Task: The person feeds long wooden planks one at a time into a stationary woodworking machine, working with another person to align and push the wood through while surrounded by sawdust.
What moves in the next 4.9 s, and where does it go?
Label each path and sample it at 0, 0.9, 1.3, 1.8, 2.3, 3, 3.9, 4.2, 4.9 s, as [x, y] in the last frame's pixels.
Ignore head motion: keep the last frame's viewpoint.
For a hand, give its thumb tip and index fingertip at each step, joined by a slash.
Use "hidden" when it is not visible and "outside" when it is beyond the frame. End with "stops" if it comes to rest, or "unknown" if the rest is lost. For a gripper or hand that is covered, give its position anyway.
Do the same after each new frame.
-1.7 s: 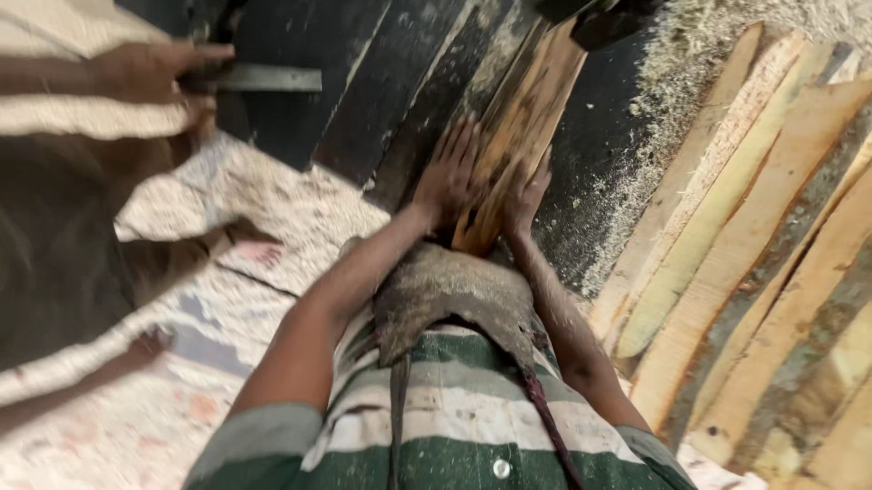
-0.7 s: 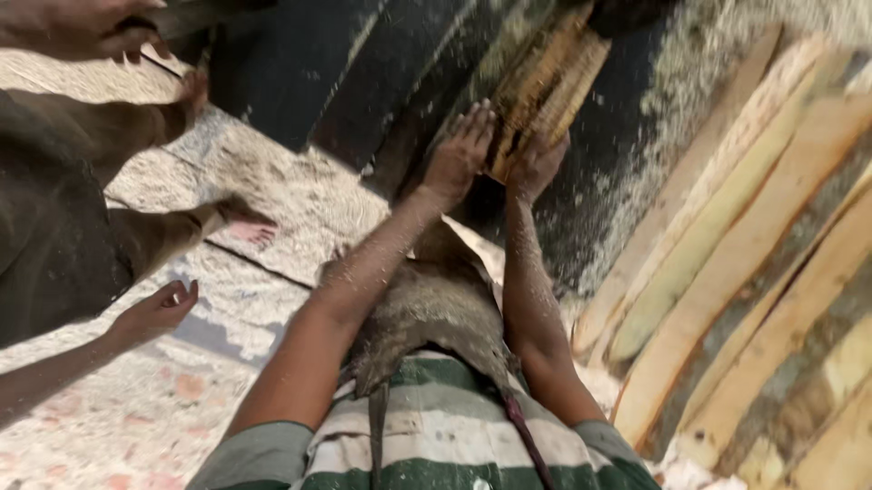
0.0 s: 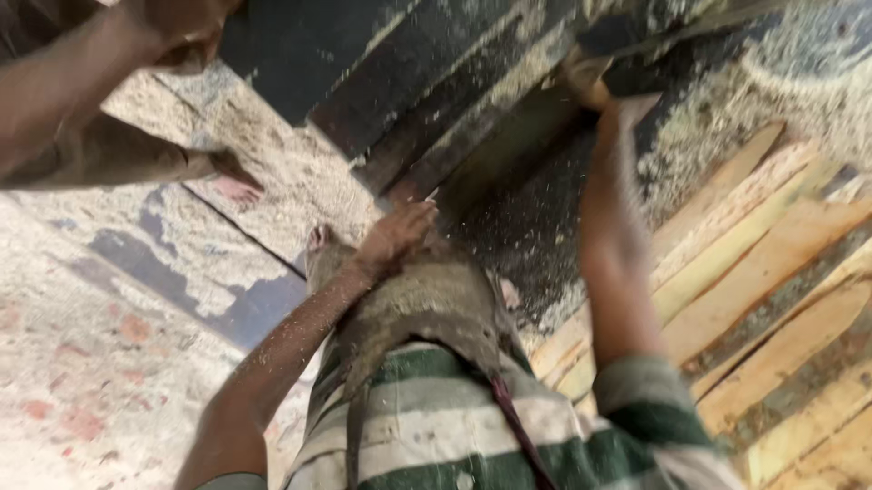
long brown wooden plank: [587, 82] [564, 159] [554, 193] [419, 247] [436, 216] [491, 153] [508, 120] [522, 114] hidden
left hand: [413, 230]/[436, 204] [350, 296]/[353, 286] [336, 302]/[341, 292] [336, 323]/[332, 298] [349, 293]/[333, 253] [473, 165]/[469, 119] [425, 160]/[450, 127] [426, 163]/[444, 127] [315, 269]/[312, 254]
right hand: [638, 76]/[671, 90] [538, 239]/[548, 231] [534, 187]/[604, 200] [362, 296]/[411, 290] [391, 269]/[430, 260] [511, 149]/[540, 141] [499, 162]/[510, 155] [536, 126]/[542, 121] [521, 205]/[547, 193]

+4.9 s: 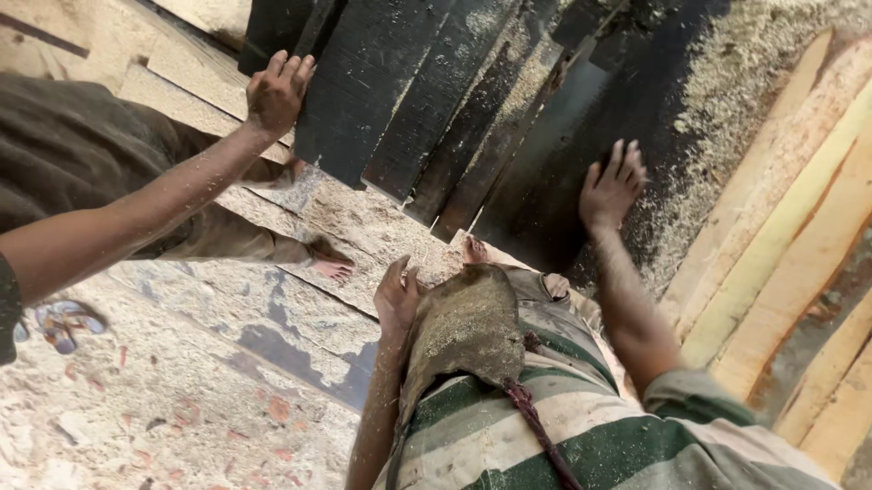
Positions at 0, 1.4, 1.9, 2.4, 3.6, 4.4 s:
long brown wooden plank: hidden [520, 221] [533, 165] [555, 106] [564, 84] hidden
left hand: [416, 268]/[410, 257] [440, 325]/[437, 306] [467, 279]/[454, 239] [534, 159]/[523, 114] [501, 144]/[520, 103] [458, 267]/[454, 252]
right hand: [600, 157]/[626, 136] [470, 270]/[506, 255] [512, 219]/[538, 199] [574, 104]/[595, 83] [571, 110]/[592, 91] [727, 25]/[723, 23]

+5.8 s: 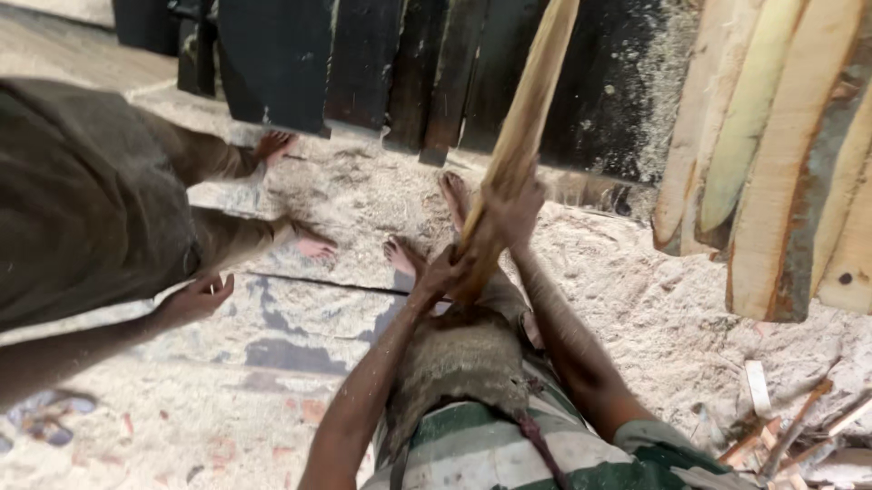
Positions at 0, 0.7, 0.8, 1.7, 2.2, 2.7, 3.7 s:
long brown wooden plank: [520, 136] [486, 34] [493, 6] [496, 11] outside outside hidden
left hand: [475, 256]/[459, 241] [480, 179]/[453, 137] [494, 159]/[452, 99] [462, 147]/[459, 104] [458, 50]/outside outside [428, 406]/[455, 387]
right hand: [483, 179]/[538, 154] [451, 113]/[503, 74] [456, 88]/[510, 48] [505, 77]/[513, 50] outside [545, 58]/[541, 31] [637, 199]/[574, 199]

